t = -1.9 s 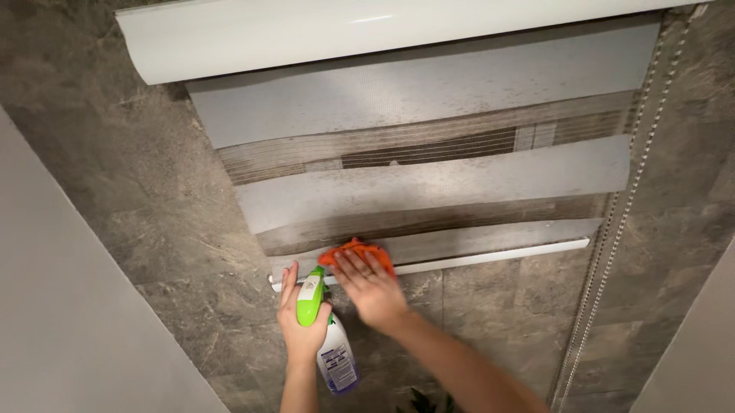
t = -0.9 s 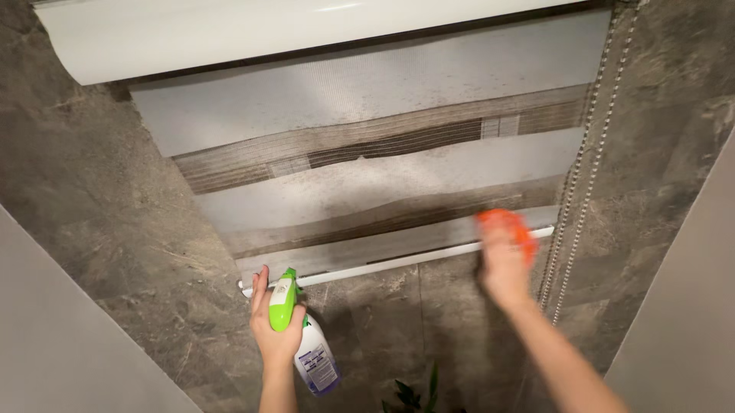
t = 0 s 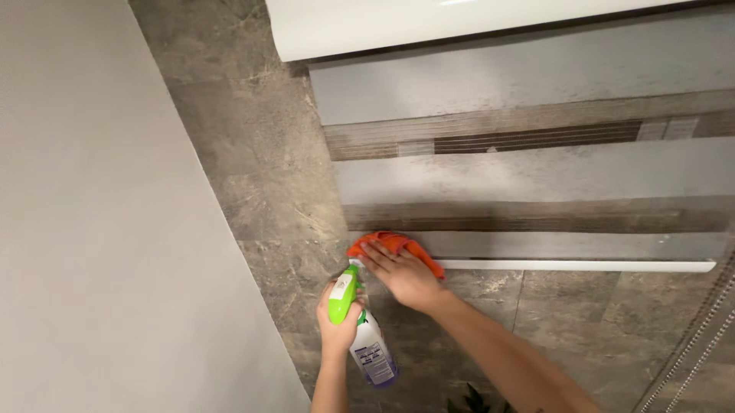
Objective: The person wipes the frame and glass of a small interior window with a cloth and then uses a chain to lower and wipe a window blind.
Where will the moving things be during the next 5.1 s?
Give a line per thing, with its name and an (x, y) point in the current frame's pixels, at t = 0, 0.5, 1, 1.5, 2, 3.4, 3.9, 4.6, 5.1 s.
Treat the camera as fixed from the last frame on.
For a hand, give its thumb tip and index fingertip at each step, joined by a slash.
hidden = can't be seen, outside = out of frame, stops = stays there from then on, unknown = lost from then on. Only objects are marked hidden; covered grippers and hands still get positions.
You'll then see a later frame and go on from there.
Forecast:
white spray bottle with green trigger: (364, 335) (407, 338) (435, 338) (411, 349) (466, 369) (361, 322) stops
orange cloth: (397, 248) (477, 331) (493, 356) (483, 361) (492, 370) (426, 245) (400, 248) (572, 254) (507, 240)
left hand: (359, 300)/(354, 286) (392, 299)/(370, 260) (418, 302)/(399, 260) (389, 306)/(387, 284) (474, 320)/(481, 288) (362, 286)/(362, 256) (359, 290)/(352, 251) (366, 289)/(350, 246) (368, 290)/(350, 246)
right hand: (386, 275)/(363, 253) (492, 329)/(477, 297) (504, 354)/(488, 321) (497, 351)/(485, 333) (487, 344)/(476, 321) (414, 274)/(396, 248) (396, 286)/(384, 254) (535, 265)/(548, 230) (491, 266)/(490, 234)

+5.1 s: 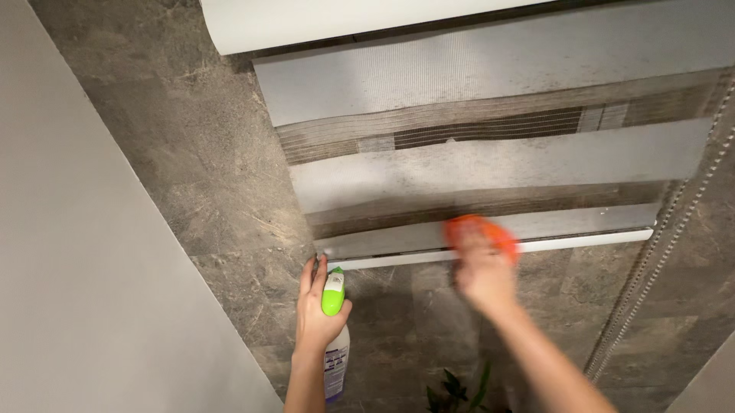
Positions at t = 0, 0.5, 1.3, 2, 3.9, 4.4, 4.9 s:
white spray bottle with green trigger: (338, 342) (333, 345) (348, 358) (352, 354) (363, 343) (369, 347) (412, 345)
orange cloth: (485, 234) (396, 250) (350, 237) (356, 241) (435, 236) (366, 254) (647, 231)
left hand: (346, 300)/(322, 255) (337, 303)/(317, 259) (364, 324)/(351, 283) (367, 319)/(347, 282) (374, 312)/(356, 280) (376, 311)/(358, 280) (423, 317)/(410, 281)
right hand: (470, 262)/(468, 229) (386, 278)/(367, 256) (355, 264)/(331, 249) (369, 270)/(347, 252) (427, 231)/(427, 227) (377, 278)/(363, 258) (629, 249)/(628, 233)

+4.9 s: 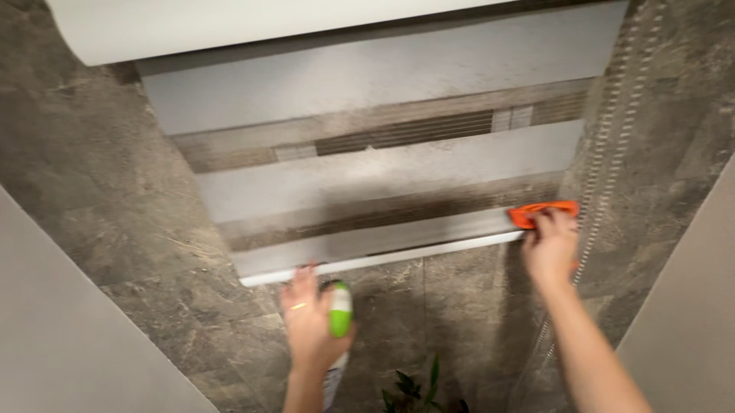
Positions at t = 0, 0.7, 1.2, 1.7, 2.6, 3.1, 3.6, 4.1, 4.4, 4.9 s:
white spray bottle with green trigger: (340, 353) (385, 336) (383, 338) (381, 339) (382, 339) (382, 342) (411, 351) (418, 350) (417, 314) (409, 302)
orange cloth: (544, 216) (569, 215) (544, 214) (531, 189) (412, 234) (402, 248) (544, 280) (532, 284) (538, 244) (458, 234)
left hand: (350, 322)/(334, 288) (395, 311)/(386, 274) (394, 310)/(384, 274) (394, 311)/(384, 276) (392, 313)/(383, 276) (391, 312)/(382, 276) (398, 320)/(388, 280) (389, 314)/(386, 267) (375, 262)/(369, 214) (366, 236)/(361, 185)
right hand: (532, 233)/(530, 218) (541, 232)/(539, 219) (492, 243)/(493, 223) (496, 220)/(513, 188) (417, 268)/(416, 239) (418, 274)/(421, 246) (543, 278)/(544, 262) (539, 268)/(532, 253) (527, 262)/(542, 233) (434, 236)/(441, 217)

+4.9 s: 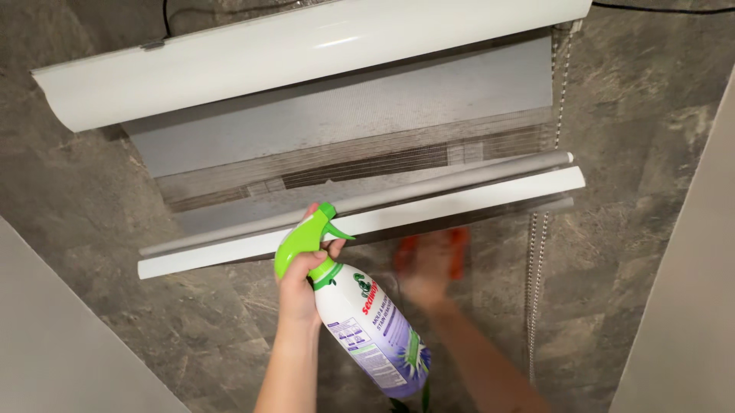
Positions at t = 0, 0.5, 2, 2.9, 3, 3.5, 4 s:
white spray bottle with green trigger: (359, 313) (369, 317) (388, 349) (385, 361) (388, 363) stops
orange cloth: (434, 250) (407, 257) (521, 214) (508, 308) (463, 316) (480, 261) (549, 261)
gray striped roller blind: (361, 170) (360, 176) (361, 180) (361, 185) (362, 184) (372, 183) (368, 185)
left hand: (317, 255)/(317, 211) (326, 264)/(326, 220) (366, 316)/(365, 278) (367, 336)/(365, 293) stops
right hand: (412, 253)/(418, 235) (408, 275)/(406, 253) (515, 236)/(518, 208) (521, 304)/(517, 288) (478, 297)/(467, 280) (468, 257)/(459, 251) (572, 272)/(575, 262)

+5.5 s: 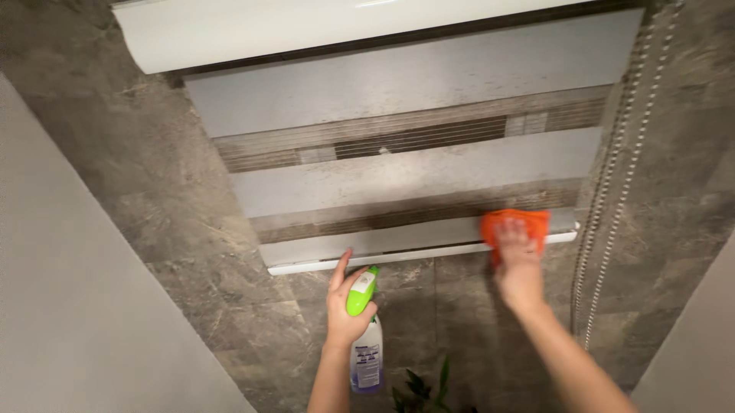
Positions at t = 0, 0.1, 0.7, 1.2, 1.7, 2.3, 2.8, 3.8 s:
white spray bottle with green trigger: (367, 338) (364, 340) (294, 352) (294, 347) (310, 347) outside outside outside
orange cloth: (516, 229) (454, 237) (350, 243) (341, 241) (555, 225) (379, 382) outside (327, 365)
left hand: (370, 301)/(368, 269) (368, 304)/(367, 270) (297, 313)/(300, 280) (298, 312)/(301, 281) (313, 316)/(308, 285) (329, 404)/(344, 371) outside/(319, 410) outside/(308, 356)
right hand: (506, 262)/(501, 225) (451, 267)/(441, 234) (353, 268)/(342, 243) (341, 252)/(337, 238) (574, 243)/(561, 229) (360, 389)/(347, 368) outside (318, 354)/(303, 343)

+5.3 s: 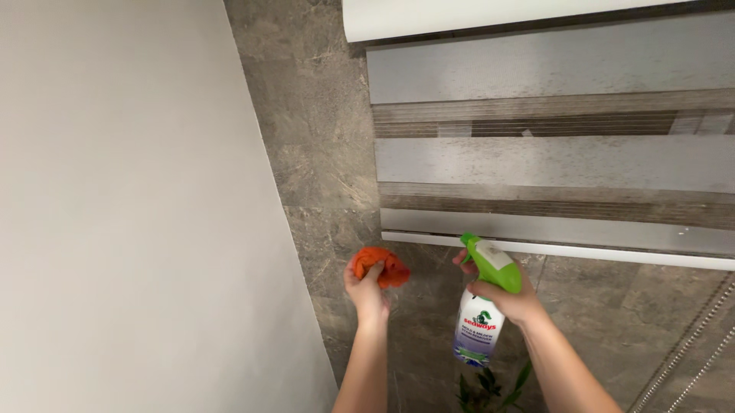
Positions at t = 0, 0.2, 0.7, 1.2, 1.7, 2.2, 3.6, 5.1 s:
white spray bottle with green trigger: (481, 312) (484, 321) (482, 334) (478, 358) (479, 335) (492, 315) (505, 291) (511, 282)
orange cloth: (380, 266) (394, 246) (432, 293) (443, 331) (416, 300) (397, 251) (390, 219) (422, 205)
left hand: (378, 264)/(359, 255) (385, 243)/(377, 241) (421, 270)/(427, 253) (449, 291)/(450, 286) (404, 273)/(399, 263) (377, 245)/(374, 237) (377, 217)/(372, 213) (443, 232)/(441, 200)
right hand: (473, 290)/(465, 249) (469, 301)/(461, 272) (473, 315)/(458, 283) (468, 342)/(454, 319) (472, 323)/(460, 286) (484, 297)/(481, 268) (488, 267)/(480, 237) (488, 256)/(486, 224)

